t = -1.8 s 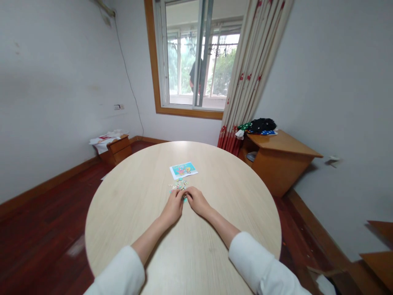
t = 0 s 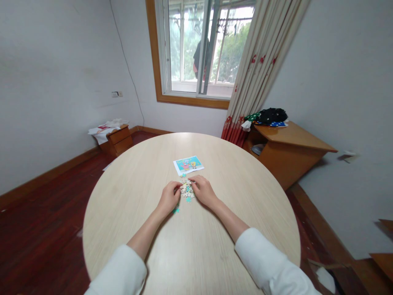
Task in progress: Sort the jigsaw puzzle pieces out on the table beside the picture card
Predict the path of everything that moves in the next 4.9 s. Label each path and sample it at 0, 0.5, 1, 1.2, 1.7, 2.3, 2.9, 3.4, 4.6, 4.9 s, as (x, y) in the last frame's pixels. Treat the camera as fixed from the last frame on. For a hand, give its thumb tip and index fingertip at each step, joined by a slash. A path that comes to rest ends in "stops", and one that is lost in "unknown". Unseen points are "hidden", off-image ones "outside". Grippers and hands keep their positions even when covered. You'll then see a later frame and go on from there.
left hand: (179, 189)/(183, 187) (169, 188)/(175, 186) (172, 206)/(172, 188) (179, 202)/(180, 192) (180, 193)/(183, 192) (185, 197)/(186, 185) (185, 186)/(182, 177) (189, 180)/(193, 180) (185, 179)/(179, 172) (177, 207)/(167, 191)
right hand: (191, 183)/(186, 181) (185, 182)/(181, 180) (193, 198)/(192, 182) (192, 200)/(192, 189) (196, 187)/(189, 184) (189, 197)/(184, 186) (193, 189)/(193, 179) (189, 187)/(185, 180) unknown

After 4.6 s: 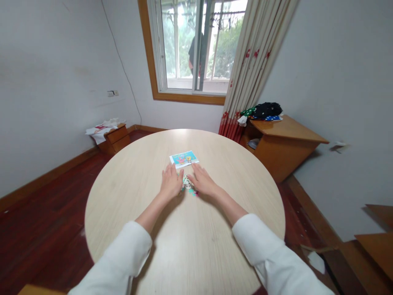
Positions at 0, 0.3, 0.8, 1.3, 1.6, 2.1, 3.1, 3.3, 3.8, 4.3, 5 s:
pile of jigsaw pieces: (187, 184) (186, 184) (186, 184) (186, 184) (186, 184) (183, 182) (193, 175) (201, 177) (209, 175) (209, 176) (208, 171)
left hand: (180, 171)/(174, 166) (173, 197)/(163, 184) (175, 201)/(167, 187) (174, 201)/(167, 187) (173, 201)/(168, 188) (163, 175)/(153, 183) (156, 178)/(146, 183) stops

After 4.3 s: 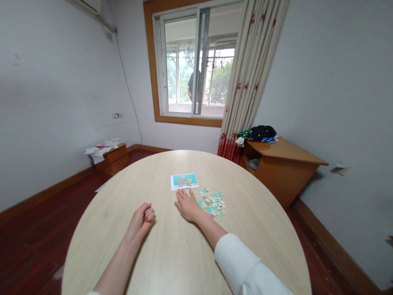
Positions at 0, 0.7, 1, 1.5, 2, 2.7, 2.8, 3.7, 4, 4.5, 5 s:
pile of jigsaw pieces: (211, 202) (210, 197) stops
right hand: (175, 201)/(176, 192) (203, 201)/(205, 191) (207, 197)/(211, 187) (210, 197)/(214, 189) (213, 197)/(215, 188) (215, 196)/(217, 189) (215, 196)/(218, 188) (216, 196)/(215, 197) (216, 195)/(215, 197) (216, 193)/(215, 195) (217, 190)/(214, 191)

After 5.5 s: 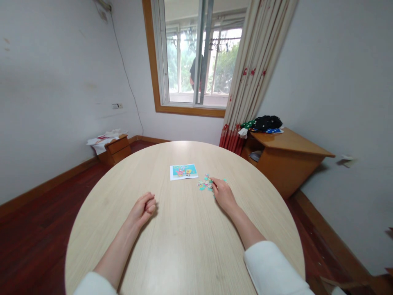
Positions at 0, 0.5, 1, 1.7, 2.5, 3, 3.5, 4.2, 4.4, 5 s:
turquoise jigsaw piece: hidden (201, 186) (183, 198) (174, 196) (173, 197) hidden hidden (172, 196) stops
left hand: (156, 195)/(144, 200) (157, 194)/(146, 199) (173, 199)/(176, 199) (171, 202)/(176, 197) (171, 209)/(176, 201) (170, 207)/(175, 200) (169, 206)/(174, 200) (168, 207)/(176, 200) stops
right hand: (213, 184)/(208, 180) (201, 189)/(199, 184) (182, 202)/(181, 197) (189, 199)/(185, 194) (199, 193)/(196, 188) (197, 193)/(195, 191) (198, 194)/(195, 191) (186, 203)/(182, 201) (185, 205)/(182, 202) (194, 199)/(186, 195)

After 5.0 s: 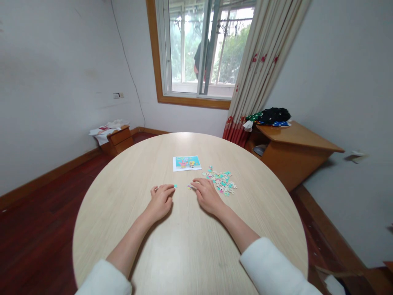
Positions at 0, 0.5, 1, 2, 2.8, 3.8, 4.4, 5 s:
multicoloured jigsaw piece: (190, 187) (186, 182) (185, 180) stops
turquoise jigsaw piece: hidden hidden hidden (204, 179) (191, 183) hidden hidden hidden
pale green jigsaw piece: hidden hidden hidden hidden (204, 174) (193, 179) (189, 180) (189, 180)
left hand: (168, 198)/(177, 192) (169, 196)/(179, 188) (171, 190)/(179, 185) (163, 183)/(166, 190) (165, 184)/(167, 191) (187, 194)/(192, 194) (179, 190)/(182, 192) (179, 190)/(182, 192)
right hand: (197, 190)/(188, 186) (193, 192)/(184, 186) (188, 191)/(182, 183) (205, 187)/(202, 186) (206, 181)/(204, 173) (197, 186)/(191, 180) (207, 180)/(205, 178) (202, 183)/(197, 180)

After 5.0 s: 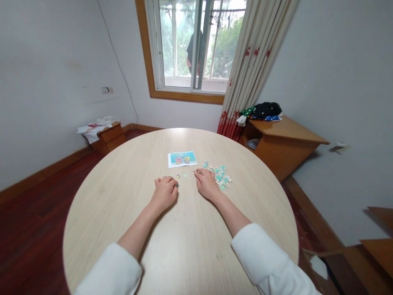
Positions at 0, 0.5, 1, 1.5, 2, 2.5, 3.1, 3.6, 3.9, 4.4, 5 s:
turquoise jigsaw piece: hidden hidden (201, 168) (202, 168) (186, 182) (186, 182) (186, 182) (186, 182) (186, 182) (186, 182) hidden
blue patterned jigsaw piece: hidden hidden hidden hidden hidden hidden (202, 179) (195, 186) (195, 186) (195, 186) hidden
left hand: (175, 186)/(178, 188) (174, 187)/(178, 189) (173, 187)/(177, 189) (173, 187)/(177, 189) (171, 187)/(176, 188) (174, 189)/(179, 187) (177, 193)/(184, 189) (176, 192)/(183, 189) (174, 191)/(181, 189) (174, 188)/(179, 186) (172, 184)/(167, 175)
right hand: (198, 178)/(193, 176) (199, 175)/(196, 171) (200, 174)/(198, 172) (201, 174)/(200, 170) (184, 189)/(181, 185) (209, 175)/(207, 174) (203, 174)/(202, 178) (195, 185)/(198, 189) (197, 179)/(201, 185) (206, 175)/(207, 168) (176, 184)/(184, 171)

